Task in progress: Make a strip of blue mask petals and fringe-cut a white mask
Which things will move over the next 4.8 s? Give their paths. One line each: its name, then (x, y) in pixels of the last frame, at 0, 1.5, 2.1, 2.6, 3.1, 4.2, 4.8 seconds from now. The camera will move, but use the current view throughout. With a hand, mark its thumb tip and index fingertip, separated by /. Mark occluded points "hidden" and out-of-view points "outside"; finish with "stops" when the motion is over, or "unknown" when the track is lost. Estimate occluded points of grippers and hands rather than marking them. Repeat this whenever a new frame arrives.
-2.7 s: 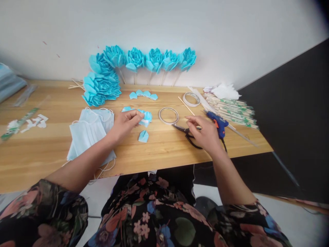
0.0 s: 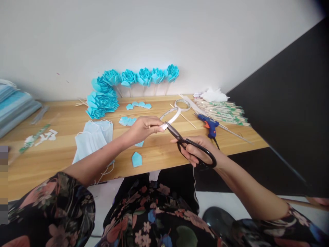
folded blue mask petal: (137, 160) (137, 160) (138, 159) (135, 139) (135, 126) stops
black scissors: (189, 146) (195, 133) stops
thin roll of double-sided tape: (171, 116) (165, 120) stops
small white piece of tape: (164, 127) (161, 136) (151, 139) (144, 123) (139, 105) (139, 109) (136, 126)
left hand: (166, 130)/(164, 133) (161, 137)/(160, 139) (137, 167)/(133, 167) (127, 137)/(128, 142) (124, 121)/(132, 124) (131, 122)/(130, 127) (133, 124)/(131, 132)
right hand: (184, 146)/(169, 142) (163, 135)/(162, 137) (155, 141)/(153, 142) (146, 142)/(144, 124) (138, 128)/(138, 107) (140, 121)/(139, 113) (139, 125)/(139, 128)

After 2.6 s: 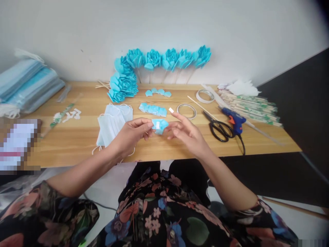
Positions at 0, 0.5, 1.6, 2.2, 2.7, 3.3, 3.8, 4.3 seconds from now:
folded blue mask petal: (159, 126) (160, 111) (156, 109) (156, 111) stops
small white piece of tape: (171, 110) (167, 89) (164, 94) (159, 112) (158, 112) (157, 113) hidden hidden
left hand: (154, 122)/(153, 127) (153, 105)/(158, 110) (154, 107)/(152, 113) (155, 110)/(153, 118) (157, 110)/(153, 118) (157, 110)/(153, 115) (158, 113)/(154, 117) (159, 111)/(157, 116)
right hand: (172, 129)/(169, 111) (163, 115)/(165, 92) (164, 107)/(163, 99) (162, 112)/(163, 115) (162, 112)/(163, 115) (165, 104)/(163, 108) (160, 113)/(158, 104) (161, 112)/(160, 101)

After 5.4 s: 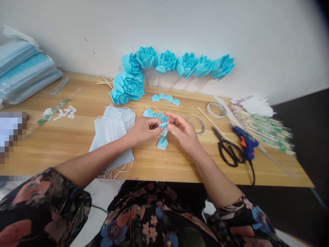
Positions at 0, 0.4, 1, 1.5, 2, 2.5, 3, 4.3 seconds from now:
small white piece of tape: hidden (168, 131) (166, 127) (166, 126) (166, 126) (167, 125) hidden hidden
left hand: (164, 129)/(159, 133) (166, 131)/(161, 134) (166, 127)/(162, 129) (165, 121)/(159, 131) (165, 127)/(160, 130) (164, 121)/(160, 130) (162, 123)/(158, 125) (163, 126)/(159, 128)
right hand: (167, 126)/(164, 115) (171, 120)/(167, 114) (168, 124)/(167, 112) (168, 124)/(168, 112) (168, 123)/(168, 112) (170, 122)/(171, 110) (171, 123)/(168, 123) (167, 126)/(163, 128)

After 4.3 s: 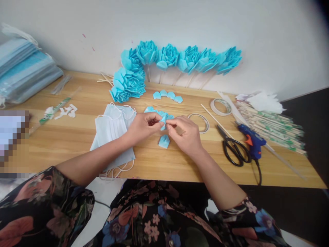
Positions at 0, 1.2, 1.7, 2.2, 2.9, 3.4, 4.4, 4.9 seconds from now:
folded blue mask petal: (163, 122) (169, 127) hidden hidden (165, 113) (165, 114) (163, 118) (163, 118)
white tape backing scrap: hidden (173, 101) (65, 98) (81, 125) stops
left hand: (164, 124)/(160, 127) (166, 127)/(164, 130) (162, 121)/(158, 125) (162, 119)/(157, 122) (163, 113)/(160, 115) (162, 116)/(157, 120) (164, 122)/(162, 125) (164, 121)/(162, 125)
right hand: (168, 124)/(164, 126) (174, 102)/(170, 104) (76, 101)/(68, 103) (76, 86)/(50, 71) (167, 116)/(174, 123) (174, 114)/(171, 115) (168, 121)/(165, 124) (167, 121)/(163, 123)

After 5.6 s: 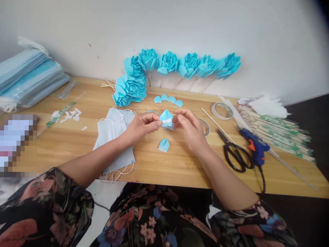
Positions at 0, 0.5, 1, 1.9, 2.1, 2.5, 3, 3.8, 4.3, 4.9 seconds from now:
folded blue mask petal: (167, 119) (165, 119) (164, 121) (165, 119) (164, 119) (164, 119) (164, 124) (163, 121) (172, 112) (172, 111)
small white piece of tape: (167, 122) (165, 124) (164, 125) hidden hidden hidden hidden hidden (139, 86) (74, 113)
left hand: (165, 123)/(159, 126) (163, 123)/(158, 126) (166, 124)/(158, 128) (162, 122)/(160, 126) (162, 125)/(162, 126) (162, 125)/(161, 124) (158, 126)/(160, 126) (159, 123)/(158, 127) (133, 91)/(132, 95) (72, 113)/(69, 115)
right hand: (177, 116)/(173, 115) (170, 119)/(170, 126) (166, 125)/(170, 130) (167, 124)/(168, 127) (165, 124)/(167, 127) (167, 125)/(166, 129) (166, 126)/(166, 131) (167, 126)/(167, 131) (176, 117)/(176, 120) (176, 116)/(175, 119)

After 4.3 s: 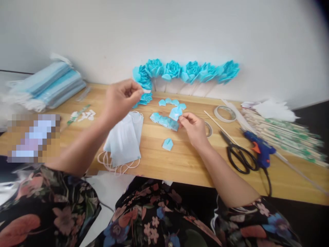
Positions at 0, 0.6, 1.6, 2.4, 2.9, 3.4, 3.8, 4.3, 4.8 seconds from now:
folded blue mask petal: (176, 113) (176, 113) (175, 126) (199, 117) (185, 127) (182, 127) stops
small white piece of tape: (147, 91) (90, 114) hidden hidden hidden hidden hidden hidden hidden
left hand: (142, 94)/(141, 98) (88, 114)/(86, 116) (171, 129)/(168, 131) (175, 120)/(174, 121) (174, 118)/(174, 119) (176, 121)/(176, 121) (175, 121)/(176, 122) (179, 120)/(182, 122) (177, 119)/(181, 119)
right hand: (179, 118)/(179, 121) (179, 117)/(179, 120) (184, 123)/(177, 125) (204, 112)/(202, 115) (187, 120)/(188, 125) stops

